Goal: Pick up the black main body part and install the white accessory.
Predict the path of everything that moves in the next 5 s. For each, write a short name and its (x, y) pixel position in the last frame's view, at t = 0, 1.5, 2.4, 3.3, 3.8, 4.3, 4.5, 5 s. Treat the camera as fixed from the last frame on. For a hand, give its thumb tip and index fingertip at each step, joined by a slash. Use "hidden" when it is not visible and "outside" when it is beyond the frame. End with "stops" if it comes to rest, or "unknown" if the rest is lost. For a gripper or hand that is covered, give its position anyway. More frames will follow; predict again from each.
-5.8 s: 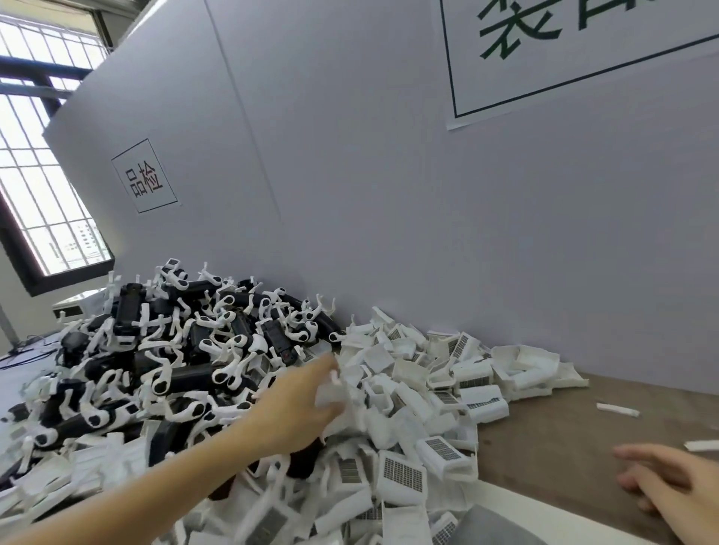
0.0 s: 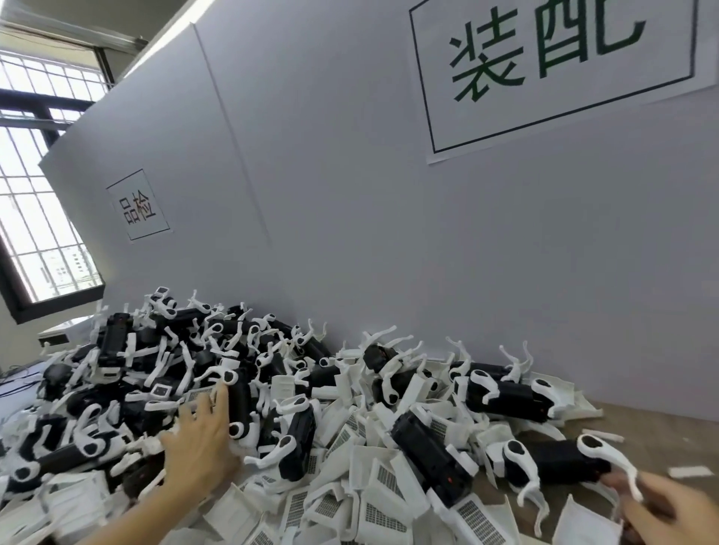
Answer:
black robot dog body with white legs: hidden (593, 503) (648, 421) (586, 417) (594, 415) (596, 414) (673, 460) (674, 458)
left hand: (253, 452)/(218, 383) (589, 454)/(562, 406) (622, 404)/(576, 378) (602, 395)/(614, 409) (601, 396)/(610, 401) (623, 418)/(614, 413) (710, 485)/(687, 464) (692, 474)/(670, 455)
right hand: (640, 522)/(609, 506) (633, 489)/(616, 453) (618, 439)/(626, 428) (569, 481)/(586, 419) (568, 469)/(597, 430) (613, 432)/(629, 381) (653, 409)/(671, 379) (665, 402)/(685, 383)

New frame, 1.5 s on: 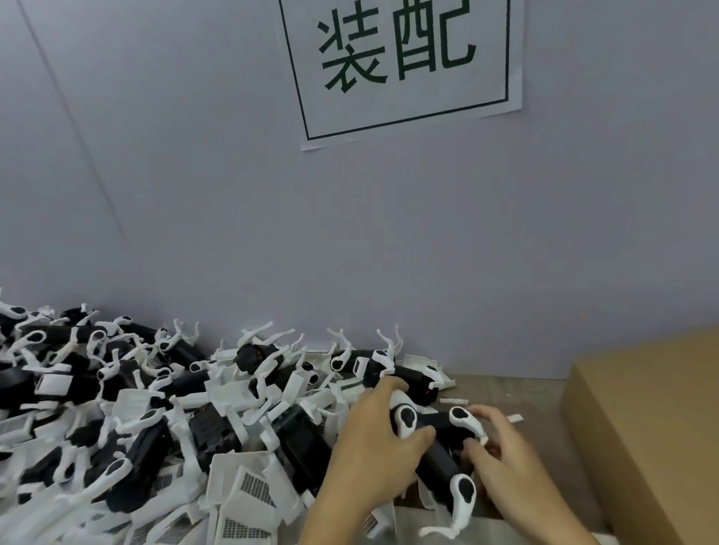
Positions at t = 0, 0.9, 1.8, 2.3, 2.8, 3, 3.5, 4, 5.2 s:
black robot dog body with white legs: (436, 463) (474, 384) (429, 388) (436, 385) (438, 384) (489, 413) (490, 411) (392, 379) (399, 399)
left hand: (432, 420)/(414, 381) (454, 372)/(421, 354) (441, 366)/(451, 378) (441, 368)/(448, 371) (456, 384)/(451, 381) (510, 428)/(498, 414) (500, 422)/(487, 410) (413, 345)/(422, 371) (395, 363)/(414, 369)
right hand: (467, 443)/(455, 416) (453, 403)/(459, 393) (413, 448)/(430, 390) (415, 437)/(438, 398) (448, 397)/(462, 352) (475, 373)/(490, 346) (484, 366)/(499, 349) (479, 402)/(452, 397) (410, 437)/(391, 421)

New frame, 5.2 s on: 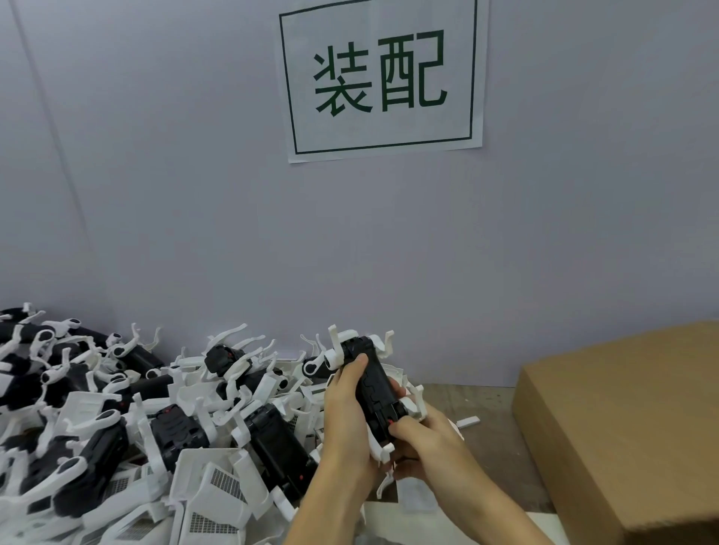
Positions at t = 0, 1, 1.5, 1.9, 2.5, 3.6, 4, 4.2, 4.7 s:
black robot dog body with white legs: (374, 390) (372, 393) (369, 394) (372, 390) (329, 381) (356, 375) (376, 391) (396, 394) (403, 388)
white cover with grille: (416, 496) (416, 496) (416, 496) (416, 496) (416, 496) (395, 515) (454, 401) (459, 374) (411, 380)
left hand: (371, 357)/(387, 365) (369, 360)/(383, 370) (369, 360)/(387, 373) (365, 362)/(386, 370) (328, 344)/(344, 355) (372, 354)/(353, 367) (373, 353)/(345, 349) (402, 367)/(394, 341) (400, 383)/(403, 336)
right hand: (384, 423)/(366, 408) (382, 422)/(371, 417) (381, 429)/(365, 413) (395, 426)/(384, 425) (467, 430)/(439, 446) (429, 480)/(421, 476) (473, 401)/(455, 395) (485, 386)/(446, 356) (411, 371)/(398, 371)

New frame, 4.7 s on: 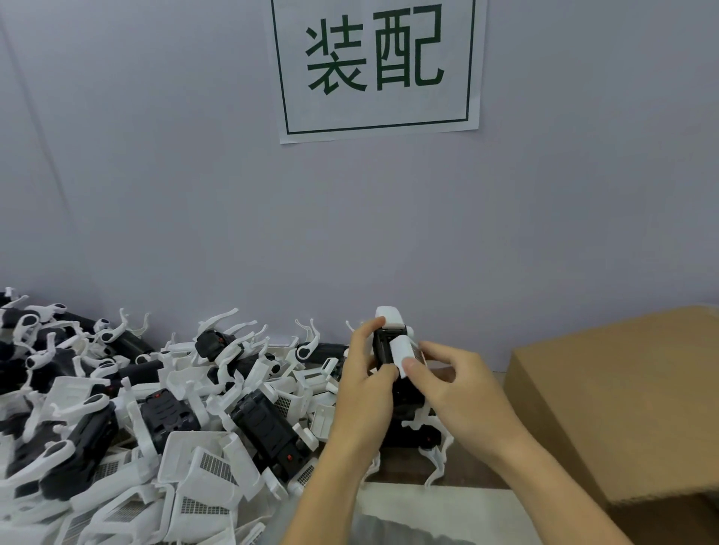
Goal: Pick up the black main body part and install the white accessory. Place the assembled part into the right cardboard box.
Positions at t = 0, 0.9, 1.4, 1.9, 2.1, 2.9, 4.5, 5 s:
black robot dog body with white legs: (395, 371) (391, 365) (413, 376) (427, 362) (416, 374) (428, 384) (422, 387) outside
white cover with grille: (404, 355) (395, 361) (419, 376) (434, 357) (420, 360) (444, 375) (497, 360) hidden
left hand: (392, 367)/(396, 320) (381, 346)/(367, 329) (395, 351)/(387, 344) (425, 346)/(430, 361) (405, 348)/(424, 374) (418, 352)/(434, 384) (375, 338)/(381, 336) (379, 349)/(395, 348)
right hand: (404, 353)/(391, 353) (396, 360)/(385, 353) (419, 345)/(416, 349) (436, 336)/(417, 341) (420, 361)/(410, 347) (432, 351)/(416, 366) (430, 407)/(438, 420) outside

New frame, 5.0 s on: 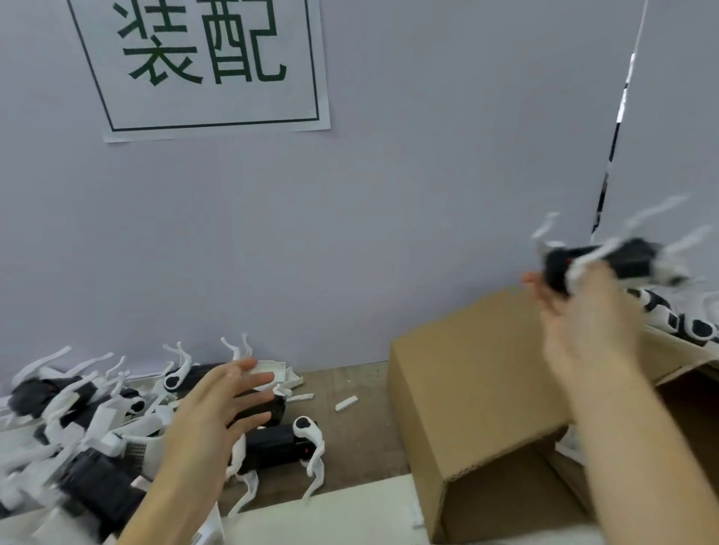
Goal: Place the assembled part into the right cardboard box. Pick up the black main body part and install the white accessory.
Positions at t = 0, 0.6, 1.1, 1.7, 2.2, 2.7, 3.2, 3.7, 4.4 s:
black robot dog body with white legs: (273, 446) (269, 443) (259, 445) (249, 396) (221, 393) (250, 401) (246, 399) (276, 403) (202, 401)
left hand: (237, 371)/(258, 365) (281, 423)/(290, 412) (189, 384)/(199, 377) (263, 377)/(295, 395) (250, 388)/(253, 382) (283, 400)/(280, 404) (274, 402)/(281, 398) (289, 439)/(313, 395) (260, 391)/(250, 406)
right hand: (582, 262)/(573, 252) (404, 309)/(377, 304) (290, 429)/(279, 432) (275, 403)/(271, 389) (225, 457)/(231, 403) (249, 455)/(253, 433) (239, 467)/(241, 434) (285, 397)/(303, 376) (268, 436)/(257, 445)

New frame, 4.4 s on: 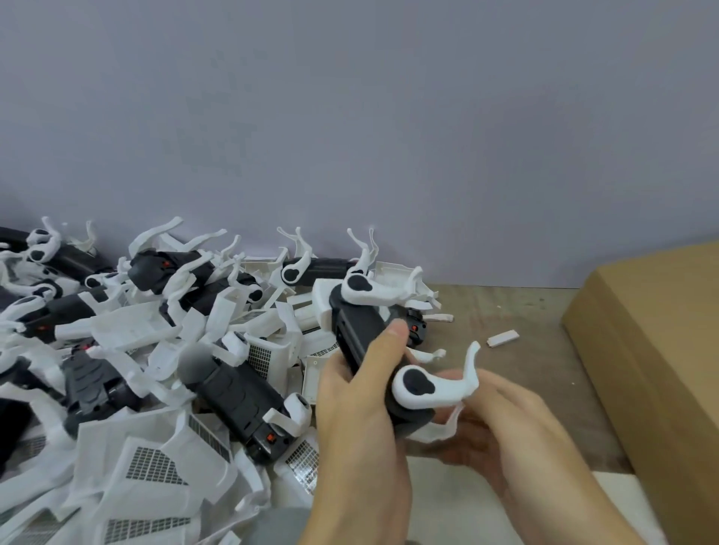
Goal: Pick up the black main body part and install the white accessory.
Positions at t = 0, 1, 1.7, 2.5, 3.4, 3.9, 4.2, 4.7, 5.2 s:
black robot dog body with white legs: (376, 357) (417, 344) (417, 342) (223, 262) (313, 288) (396, 336) (436, 334) (462, 357) (455, 351)
white cover with grille: (302, 464) (302, 464) (302, 464) (302, 464) (448, 357) (451, 334) (445, 339) (462, 365) (455, 352)
left hand: (451, 340)/(411, 344) (398, 327)/(433, 327) (397, 319)/(429, 323) (231, 228)/(254, 214) (333, 252)/(352, 286) (393, 299)/(414, 302) (446, 308)/(448, 299) (479, 320)/(481, 325) (448, 311)/(479, 336)
right hand: (430, 386)/(415, 395) (434, 409)/(401, 401) (437, 406)/(404, 402) (301, 486)/(317, 415) (456, 359)/(435, 381) (440, 363)/(451, 312) (423, 374)/(443, 317) (492, 340)/(442, 339) (478, 346)/(439, 341)

